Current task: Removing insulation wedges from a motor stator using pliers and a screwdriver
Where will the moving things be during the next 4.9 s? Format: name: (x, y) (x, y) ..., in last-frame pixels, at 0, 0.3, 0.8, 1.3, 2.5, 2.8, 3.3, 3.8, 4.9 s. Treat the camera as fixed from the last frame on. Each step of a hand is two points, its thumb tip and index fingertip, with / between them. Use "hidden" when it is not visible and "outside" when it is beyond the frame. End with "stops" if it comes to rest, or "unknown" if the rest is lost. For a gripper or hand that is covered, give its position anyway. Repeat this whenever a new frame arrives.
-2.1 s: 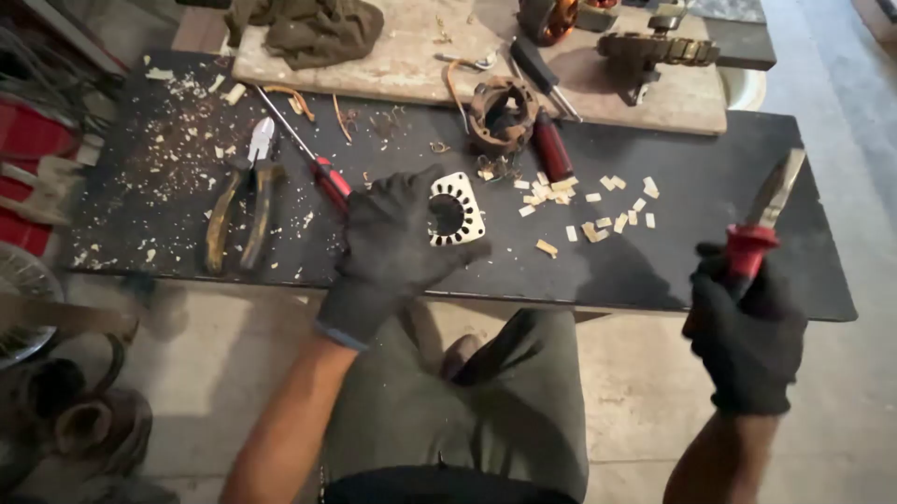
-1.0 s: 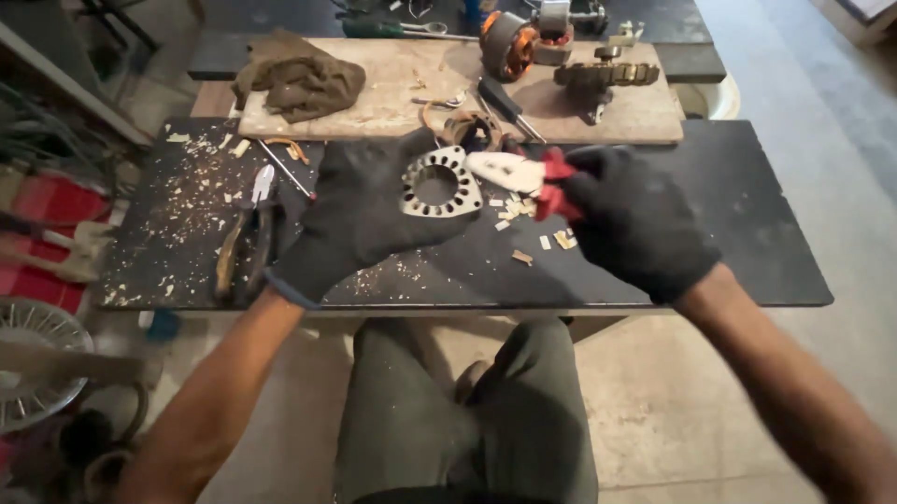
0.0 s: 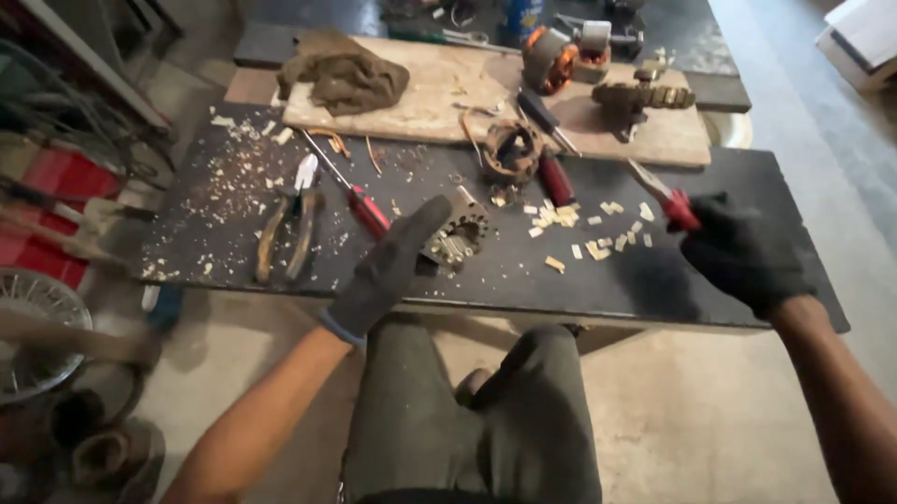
square metal motor stator: (454, 231) (478, 226) (489, 225) (474, 233) (474, 233) (494, 235) stops
red-handled combination pliers: (680, 210) (698, 228) (717, 225) stops
long screwdriver with red and black handle: (348, 186) (348, 186) (348, 186) (334, 190) (542, 323) (539, 356) (536, 341) (532, 333) (522, 295)
left hand: (421, 234)/(444, 207) (470, 173)/(472, 233) (487, 181)/(452, 209) (371, 201)/(333, 188) (490, 277)/(470, 293) (480, 245)/(484, 205) (479, 255)/(486, 211) (476, 258)/(487, 215) (484, 255)/(487, 211)
right hand: (689, 218)/(681, 202) (735, 243)/(733, 245) (713, 235)/(749, 209) (517, 269)/(505, 217) (533, 366)/(546, 311) (546, 391)/(545, 356) (548, 395)/(544, 354) (545, 387)/(541, 349) (532, 342)/(530, 301)

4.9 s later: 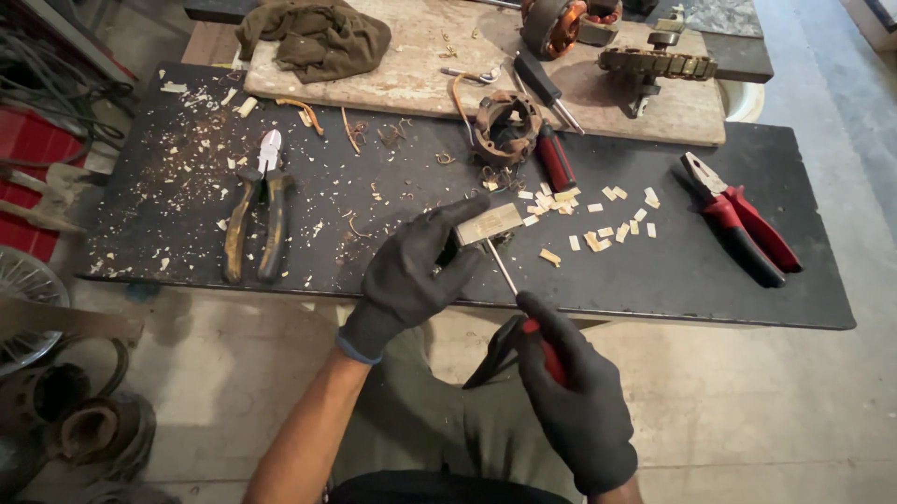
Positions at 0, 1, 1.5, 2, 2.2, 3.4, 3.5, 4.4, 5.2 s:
long screwdriver with red and black handle: (519, 298) (526, 308) (542, 334) (547, 341) (546, 344) (545, 335) (545, 333) (566, 344) (545, 358)
left hand: (477, 250)/(482, 199) (480, 247)/(478, 202) (479, 250)/(480, 197) (482, 247)/(479, 196) (485, 248)/(478, 196) (479, 247)/(478, 195) (482, 248)/(478, 196) (477, 250)/(483, 201) (493, 208)/(490, 212)
right hand: (528, 343)/(527, 298) (544, 367)/(540, 314) (560, 394)/(558, 343) (566, 398)/(561, 350) (563, 399)/(559, 351) (563, 393)/(561, 345) (562, 393)/(560, 342) (594, 406)/(583, 359) (567, 403)/(557, 365)

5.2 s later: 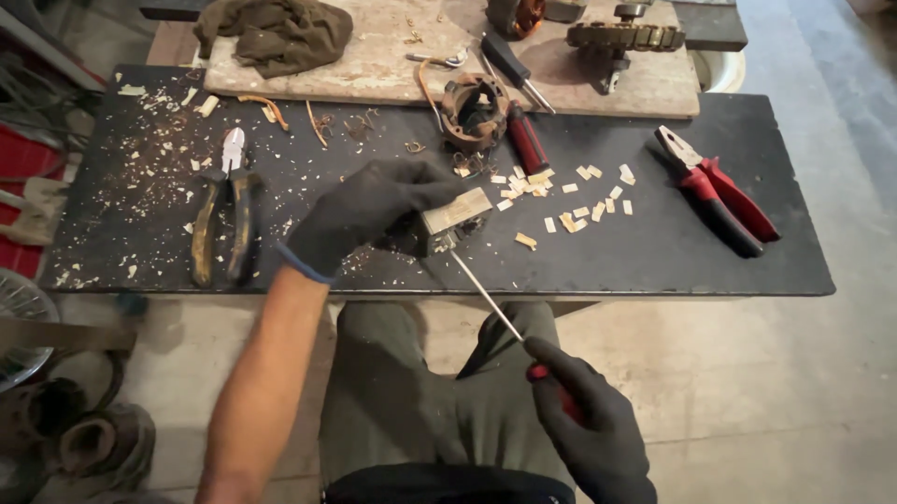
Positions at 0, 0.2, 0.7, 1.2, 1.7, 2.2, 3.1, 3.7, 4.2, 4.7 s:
long screwdriver with red and black handle: (521, 340) (515, 337) (508, 329) (485, 301) (523, 344) (508, 331) (495, 327) (477, 340) (476, 320) (490, 332)
left hand: (458, 192)/(455, 196) (441, 191)/(447, 187) (402, 195)/(415, 197) (417, 218)/(438, 197) (402, 203)/(417, 169) (428, 231)/(435, 200) (430, 229)/(437, 200) (430, 235)/(435, 201) (430, 231)/(432, 198) (437, 231)/(439, 196)
right hand: (544, 383)/(534, 347) (533, 384)/(523, 340) (528, 380)/(517, 332) (503, 358)/(500, 300) (539, 388)/(534, 348) (524, 377)/(514, 333) (511, 372)/(503, 329) (469, 331)/(466, 316) (478, 328)/(465, 296) (504, 367)/(499, 336)

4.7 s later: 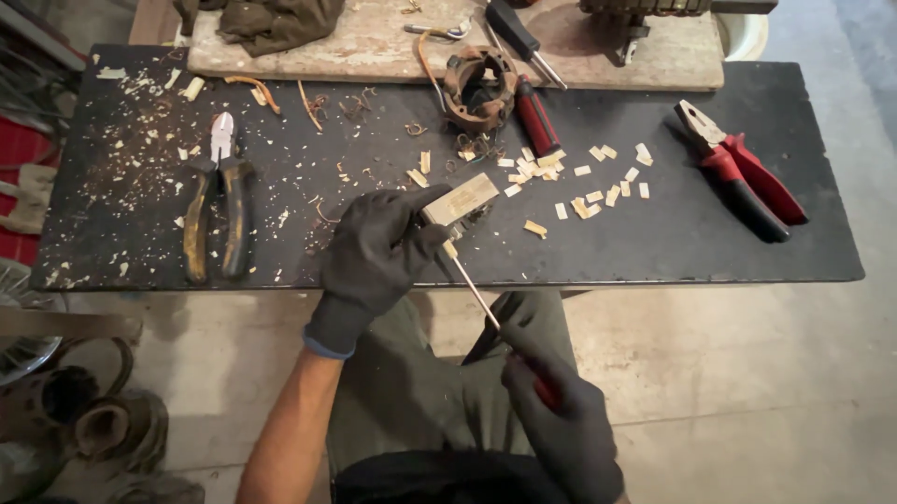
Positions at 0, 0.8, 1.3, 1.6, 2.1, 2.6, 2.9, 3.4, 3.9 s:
long screwdriver with red and black handle: (499, 329) (509, 316) (513, 334) (506, 327) (507, 326) (495, 324) (490, 317) (484, 317) (477, 321)
left hand: (442, 226)/(444, 187) (462, 237)/(433, 173) (435, 218)/(424, 199) (438, 223)/(432, 190) (438, 222)/(429, 195) (442, 223)/(432, 200) (441, 222)/(425, 205) (428, 218)/(425, 204) (422, 221)/(428, 203)
right hand: (513, 367)/(508, 333) (519, 359)/(517, 320) (523, 376)/(523, 339) (517, 371)/(513, 331) (518, 372)/(514, 329) (506, 371)/(500, 326) (501, 364)/(497, 321) (494, 319)/(476, 292) (490, 323)/(468, 298)

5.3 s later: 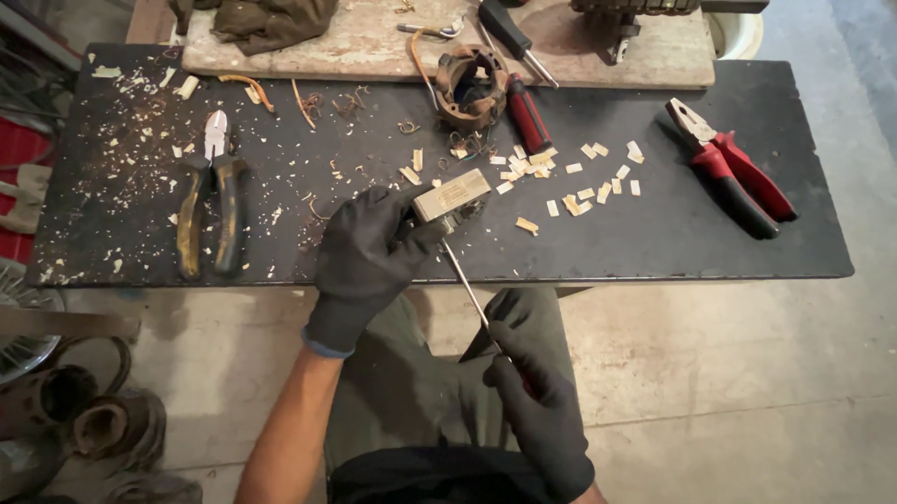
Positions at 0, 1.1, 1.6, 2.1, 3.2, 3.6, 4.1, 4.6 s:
left hand: (442, 225)/(426, 189) (414, 221)/(431, 189) (413, 220)/(431, 188) (419, 220)/(434, 190) (437, 226)/(427, 192) (438, 226)/(429, 192) (440, 220)/(414, 215) (439, 222)/(429, 197)

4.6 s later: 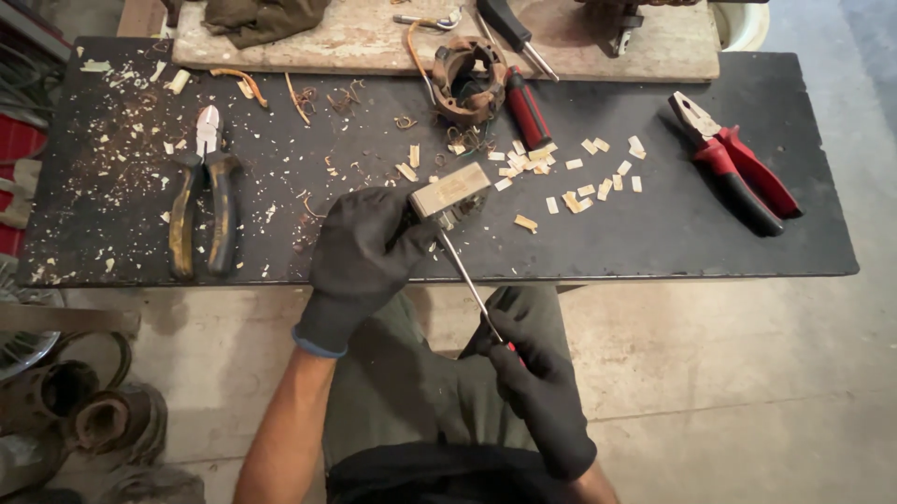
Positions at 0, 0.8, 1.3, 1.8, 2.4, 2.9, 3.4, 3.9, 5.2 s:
long screwdriver with red and black handle: (489, 319) (499, 313) (500, 293) (513, 316) (504, 308) (504, 324) (487, 309) (504, 311) (497, 310)
left hand: (437, 219)/(427, 193) (430, 224)/(423, 185) (437, 221)/(429, 186) (409, 214)/(437, 190) (412, 204)/(435, 198) (413, 186)/(429, 152) (437, 211)/(447, 171) stops
right hand: (499, 349)/(489, 314) (506, 353)/(507, 316) (514, 336)/(507, 308) (527, 357)/(523, 320) (515, 351)/(507, 315) (511, 343)/(497, 310) (491, 328)/(485, 305) (521, 350)/(512, 313) (518, 348)/(503, 309)

